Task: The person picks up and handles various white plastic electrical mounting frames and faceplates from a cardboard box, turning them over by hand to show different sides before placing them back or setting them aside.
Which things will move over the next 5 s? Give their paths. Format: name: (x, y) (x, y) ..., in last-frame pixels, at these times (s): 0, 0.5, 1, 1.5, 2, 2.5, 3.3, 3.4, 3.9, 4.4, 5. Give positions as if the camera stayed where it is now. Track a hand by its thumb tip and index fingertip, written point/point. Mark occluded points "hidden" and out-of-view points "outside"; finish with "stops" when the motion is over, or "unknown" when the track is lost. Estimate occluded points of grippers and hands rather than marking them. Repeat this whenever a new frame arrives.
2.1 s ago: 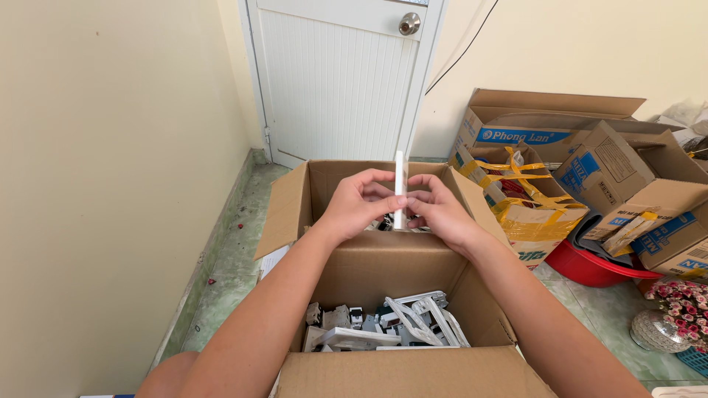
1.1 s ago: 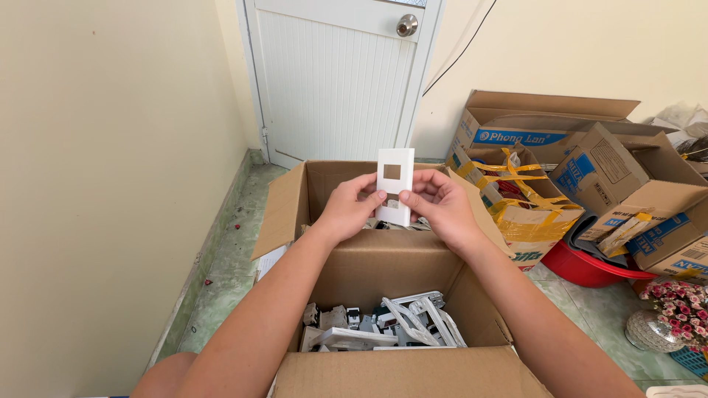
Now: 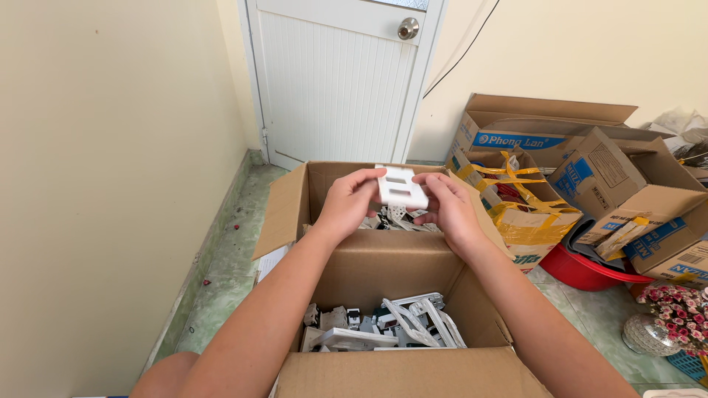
left hand: (376, 181)/(387, 174) (378, 194)/(373, 172) (379, 198)/(384, 189) (380, 188)/(380, 180) (370, 170)/(382, 182) (375, 194)/(372, 176) (405, 202)/(399, 178) (403, 198)/(396, 175) (385, 194)/(382, 177) (388, 197)/(389, 183) (374, 184)/(391, 173)
right hand: (429, 178)/(414, 181) (407, 193)/(418, 176) (404, 197)/(409, 186) (415, 189)/(414, 180) (412, 188)/(410, 180) (407, 196)/(412, 182) (403, 203)/(407, 186) (405, 196)/(415, 183) (403, 193)/(414, 181) (396, 201)/(408, 198) (422, 188)/(415, 173)

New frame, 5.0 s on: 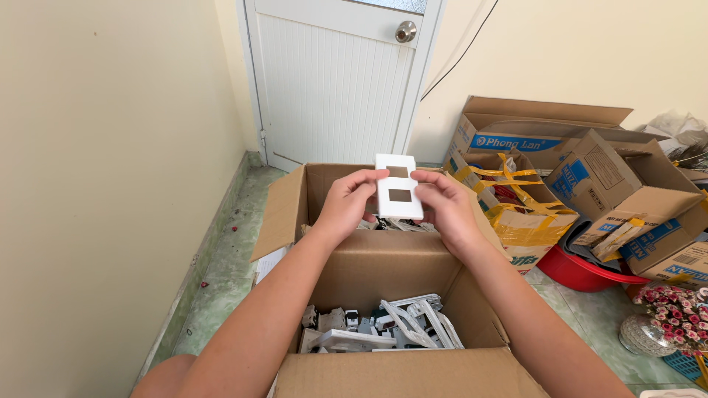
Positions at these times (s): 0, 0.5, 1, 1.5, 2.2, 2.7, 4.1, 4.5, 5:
left hand: (372, 186)/(388, 175) (381, 191)/(383, 175) (383, 195)/(388, 182) (378, 183)/(380, 176) (380, 190)/(380, 173) (403, 202)/(400, 184) (385, 194)/(384, 183) (382, 189)/(385, 185) (383, 197)/(380, 178)
right hand: (419, 190)/(413, 175) (408, 196)/(412, 177) (409, 195)/(413, 180) (412, 199)/(405, 177) (412, 192)/(410, 179) (408, 196)/(410, 188) (403, 194)/(406, 189) (426, 181)/(412, 180) (409, 195)/(413, 183)

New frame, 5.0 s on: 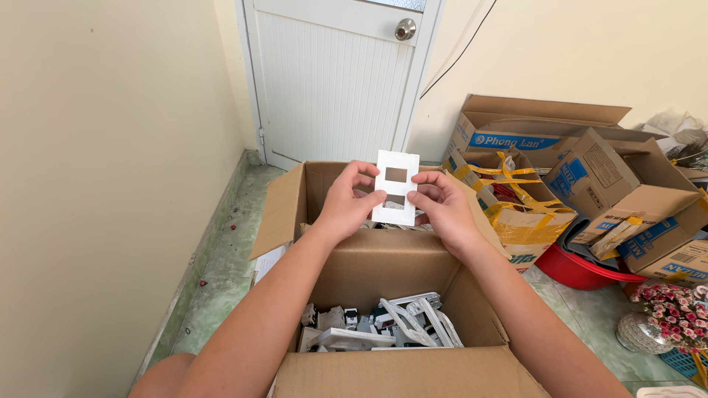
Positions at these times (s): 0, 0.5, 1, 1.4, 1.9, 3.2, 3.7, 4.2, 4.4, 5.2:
white two-hole faceplate: (395, 188) (399, 192) (394, 184) (395, 183) (393, 188) (396, 197) (404, 197) (383, 222) stops
white rounded mounting frame: (405, 322) (405, 322) (405, 322) (405, 322) (405, 322) (405, 322) (405, 322) (405, 322) (405, 322) (390, 176)
left hand: (382, 196)/(380, 176) (378, 196)/(383, 186) (380, 190)/(378, 180) (370, 167)/(384, 183) (376, 188)/(372, 177) (390, 201)/(394, 188) (380, 171)/(363, 175) (366, 177)/(358, 176) (368, 181)/(363, 180) (369, 173)/(382, 186)
right hand: (409, 194)/(413, 181) (401, 197)/(406, 185) (413, 190)/(411, 178) (410, 193)/(405, 178) (404, 197)/(408, 182) (388, 212)/(404, 184) (412, 194)/(410, 190) (399, 204)/(391, 200) (377, 288)/(367, 283) (405, 190)/(401, 167)

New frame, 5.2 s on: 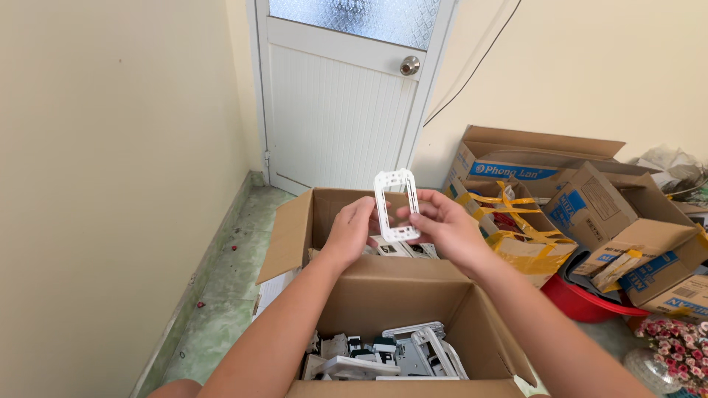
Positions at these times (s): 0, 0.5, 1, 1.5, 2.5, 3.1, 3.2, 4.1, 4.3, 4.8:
white rounded mounting frame: (397, 206) (399, 212) (400, 210) (403, 217) (399, 210) (399, 215) (399, 216) (398, 216) (399, 216) (392, 230)
left hand: (378, 202)/(389, 214) (392, 221)/(389, 205) (386, 219)/(386, 209) (382, 219)/(387, 210) (378, 196)/(389, 206) (386, 216)/(380, 204) (387, 216)/(381, 202) (391, 220)/(385, 206) (388, 219)/(383, 205) (396, 228)/(401, 219)
right hand: (412, 219)/(408, 197) (410, 219)/(410, 208) (410, 219)/(413, 212) (407, 222)/(415, 213) (411, 216)/(411, 207) (407, 223)/(413, 209) (408, 224)/(414, 210) (406, 226)/(410, 211) (410, 224)/(411, 209) (382, 245)/(392, 223)

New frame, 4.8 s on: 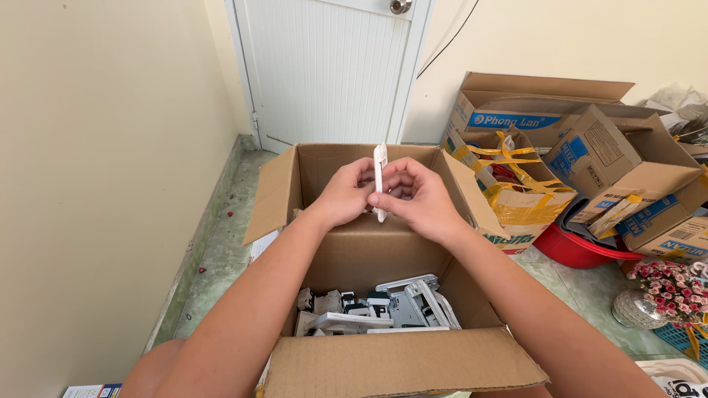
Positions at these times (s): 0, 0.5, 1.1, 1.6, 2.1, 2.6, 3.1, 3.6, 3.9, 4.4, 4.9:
white rounded mounting frame: (381, 182) (392, 165) (389, 164) (394, 163) (397, 162) (389, 163) (389, 165) (388, 165) (399, 172) (385, 164) (380, 182)
left hand: (386, 180)/(391, 170) (379, 168)/(379, 164) (377, 171)/(378, 154) (378, 174)/(381, 159) (377, 171)/(383, 159) (373, 162)/(378, 157) (365, 152)/(375, 167) (376, 170)/(365, 155) (399, 187)/(394, 159) (380, 167)/(375, 155) (389, 180)/(395, 173)
right hand: (370, 199)/(381, 175) (403, 169)/(406, 164) (403, 172)/(405, 163) (400, 172)/(406, 160) (403, 170)/(407, 158) (414, 172)/(402, 158) (406, 168)/(402, 161) (399, 174)/(402, 162) (397, 183)/(398, 169) (396, 175)/(400, 159) (368, 203)/(383, 176)

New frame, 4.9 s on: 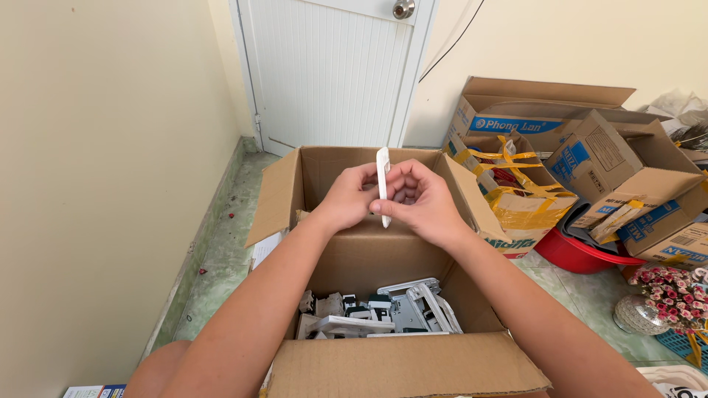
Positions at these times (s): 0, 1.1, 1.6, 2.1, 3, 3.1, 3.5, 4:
white rounded mounting frame: (383, 186) (396, 166) (394, 173) (394, 166) (390, 169) (390, 169) (399, 179) (390, 171)
left hand: (391, 184)/(398, 177) (382, 177)/(372, 158) (378, 177)/(382, 167) (377, 169)/(379, 159) (375, 171)/(371, 160) (375, 171)/(367, 156) (402, 189)/(395, 164) (381, 170)/(376, 160)
right hand: (371, 207)/(385, 180) (407, 175)/(415, 159) (402, 178)/(407, 165) (412, 173)/(412, 160) (400, 180)/(403, 165) (399, 179)/(404, 166) (395, 189)/(399, 169) (399, 182)/(406, 164)

